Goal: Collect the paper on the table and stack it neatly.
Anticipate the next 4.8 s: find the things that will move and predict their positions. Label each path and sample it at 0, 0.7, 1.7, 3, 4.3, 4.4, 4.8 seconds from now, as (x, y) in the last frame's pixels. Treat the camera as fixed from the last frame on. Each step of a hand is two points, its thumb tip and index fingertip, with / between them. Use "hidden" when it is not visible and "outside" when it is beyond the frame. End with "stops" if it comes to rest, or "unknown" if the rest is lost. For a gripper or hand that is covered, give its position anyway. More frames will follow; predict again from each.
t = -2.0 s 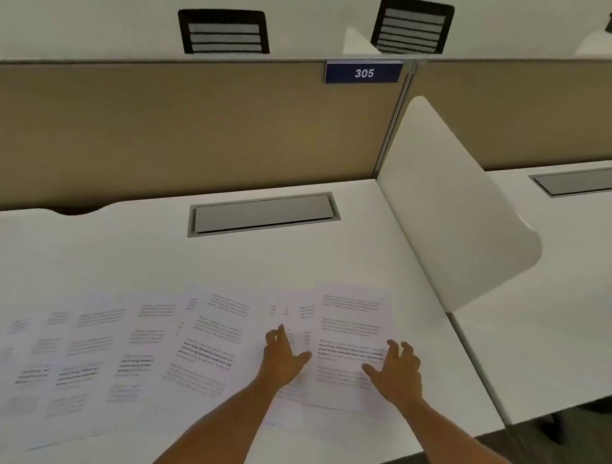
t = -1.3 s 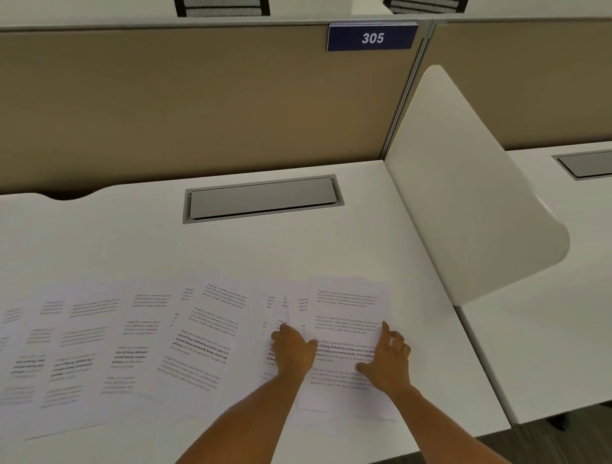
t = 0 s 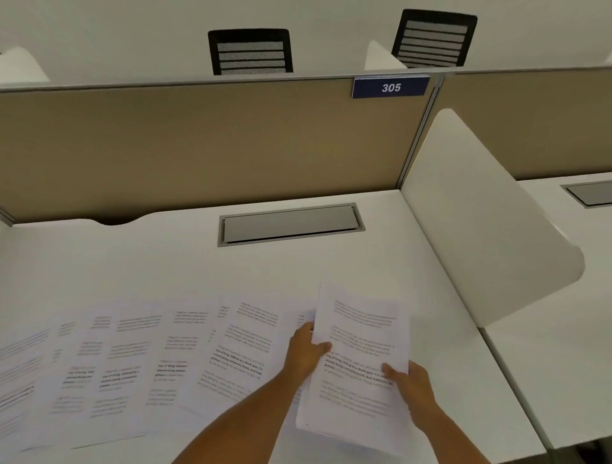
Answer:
stack of printed paper sheets: (356, 368) (326, 374) (322, 369) (244, 376) (244, 371) (245, 371) (243, 361)
left hand: (331, 344)/(323, 328) (303, 361)/(288, 342) (298, 361)/(278, 335) (216, 358)/(216, 337) (223, 357)/(204, 345) (223, 358)/(213, 347) (215, 350)/(208, 334)
right hand: (382, 371)/(383, 363) (347, 376)/(367, 373) (339, 366)/(361, 358) (270, 371)/(271, 362) (263, 364)/(270, 353) (263, 364)/(267, 352) (265, 349)/(269, 329)

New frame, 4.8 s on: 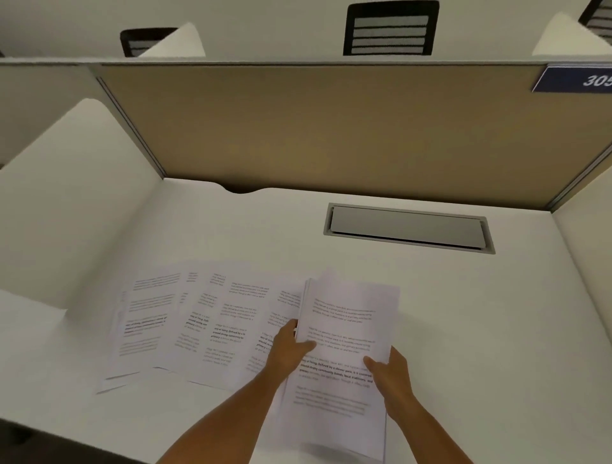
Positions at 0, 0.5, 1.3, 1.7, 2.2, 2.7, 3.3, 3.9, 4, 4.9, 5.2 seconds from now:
stack of printed paper sheets: (339, 364) (305, 341) (288, 352) (287, 351) (283, 346) (267, 339) (231, 324) (239, 331) (238, 330) (225, 328) (219, 326)
left hand: (316, 343)/(310, 325) (276, 316)/(269, 307) (264, 335)/(267, 328) (263, 331)/(259, 317) (259, 329)/(257, 313) (250, 325)/(251, 310) (207, 313)/(206, 300) (216, 318)/(205, 312) (215, 318)/(204, 314) (204, 315)/(184, 304) (200, 319)/(202, 307)
right hand: (364, 359)/(370, 339) (330, 334)/(339, 316) (307, 356)/(315, 340) (314, 355)/(315, 349) (305, 349)/(329, 336) (286, 331)/(305, 319) (251, 313)/(256, 305) (257, 317)/(278, 312) (254, 316)/(277, 312) (238, 323)/(256, 311) (239, 323)/(243, 310)

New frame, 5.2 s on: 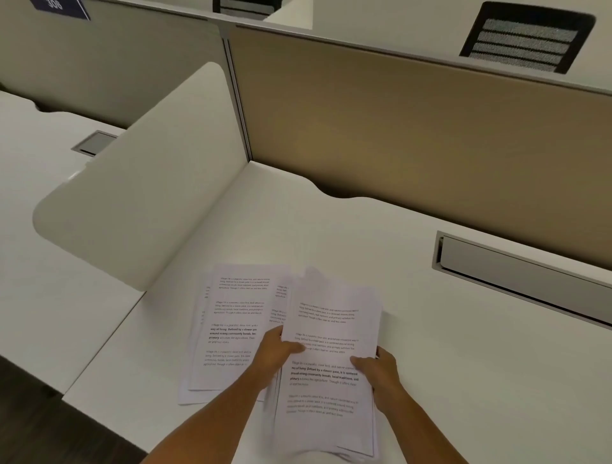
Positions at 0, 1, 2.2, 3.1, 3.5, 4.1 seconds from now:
stack of printed paper sheets: (325, 362) (306, 344) (300, 341) (246, 337) (250, 342) (253, 341)
left hand: (305, 349)/(303, 331) (272, 332)/(265, 328) (271, 332)/(257, 320) (214, 337)/(207, 327) (214, 340)/(208, 336) (225, 337)/(207, 327)
right hand: (348, 363)/(353, 348) (325, 337)/(325, 324) (317, 330)/(327, 311) (266, 318)/(270, 304) (270, 316)/(281, 307) (271, 316)/(281, 308)

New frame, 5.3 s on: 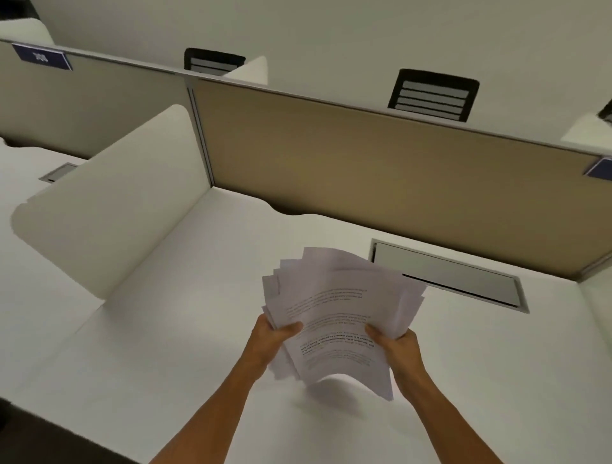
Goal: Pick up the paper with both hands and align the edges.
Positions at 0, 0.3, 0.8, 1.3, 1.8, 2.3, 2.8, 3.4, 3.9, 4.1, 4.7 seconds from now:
stack of printed paper sheets: (337, 323) (382, 349) (409, 362) (403, 371) (409, 369) (415, 375) (421, 383) (418, 376) (409, 368) (407, 370) (406, 363)
left hand: (305, 328)/(300, 310) (349, 352)/(342, 327) (371, 356)/(367, 334) (368, 367)/(370, 355) (368, 367)/(362, 341) (385, 368)/(373, 346) (402, 375)/(395, 351) (396, 359)/(385, 341) (380, 348)/(377, 339) (387, 356)/(376, 339) (378, 349)/(374, 333)
right hand: (365, 331)/(371, 323) (415, 364)/(416, 350) (437, 383)/(444, 363) (434, 378)/(440, 365) (445, 385)/(449, 367) (450, 387)/(449, 367) (447, 393)/(447, 369) (452, 384)/(451, 369) (440, 374)/(443, 364) (438, 372)/(444, 356) (445, 364)/(451, 350)

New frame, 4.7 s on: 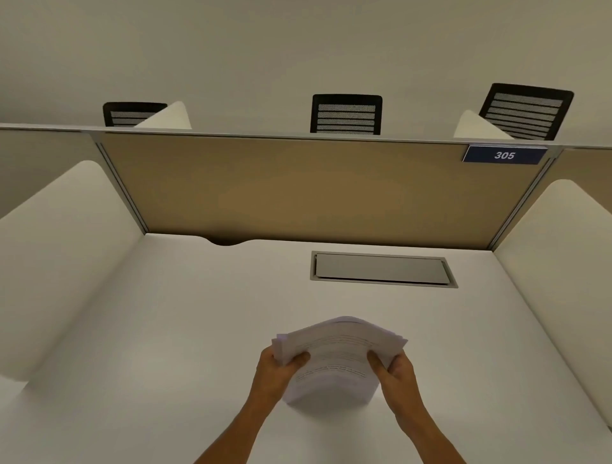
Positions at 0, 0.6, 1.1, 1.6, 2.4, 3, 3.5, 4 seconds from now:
stack of printed paper sheets: (336, 361) (339, 362) (339, 361) (335, 366) (337, 374) (325, 382) (321, 381) (319, 372)
left hand: (308, 354)/(303, 340) (315, 352)/(309, 338) (316, 350)/(309, 338) (309, 355)/(302, 343) (301, 350)/(306, 353) (275, 378)/(280, 365) (270, 376)/(271, 364) (271, 372)/(271, 361)
right hand: (370, 351)/(372, 337) (374, 355)/(373, 345) (370, 356)/(370, 347) (368, 358)/(362, 353) (378, 366)/(373, 362) (380, 382)/(373, 376) (377, 372)/(366, 360) (370, 372)/(361, 360)

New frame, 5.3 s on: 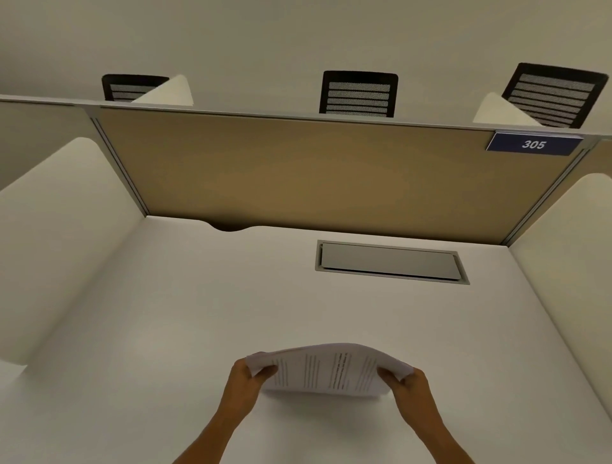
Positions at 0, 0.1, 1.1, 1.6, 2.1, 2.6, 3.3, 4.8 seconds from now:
stack of printed paper sheets: (327, 369) (326, 369) (344, 364) (326, 356) (324, 361) (325, 363) (321, 361) (339, 381)
left hand: (273, 369)/(277, 360) (272, 369)/(277, 360) (321, 333)/(326, 330) (292, 342)/(298, 338) (302, 354)/(296, 339) (304, 360)/(300, 340) (294, 354)/(294, 345) (308, 327)/(310, 315)
right hand: (380, 368)/(372, 365) (380, 369)/(370, 364) (359, 320)/(357, 309) (369, 356)/(363, 342) (355, 347)/(361, 330) (360, 349)/(366, 330) (363, 359)/(352, 353) (354, 340)/(347, 350)

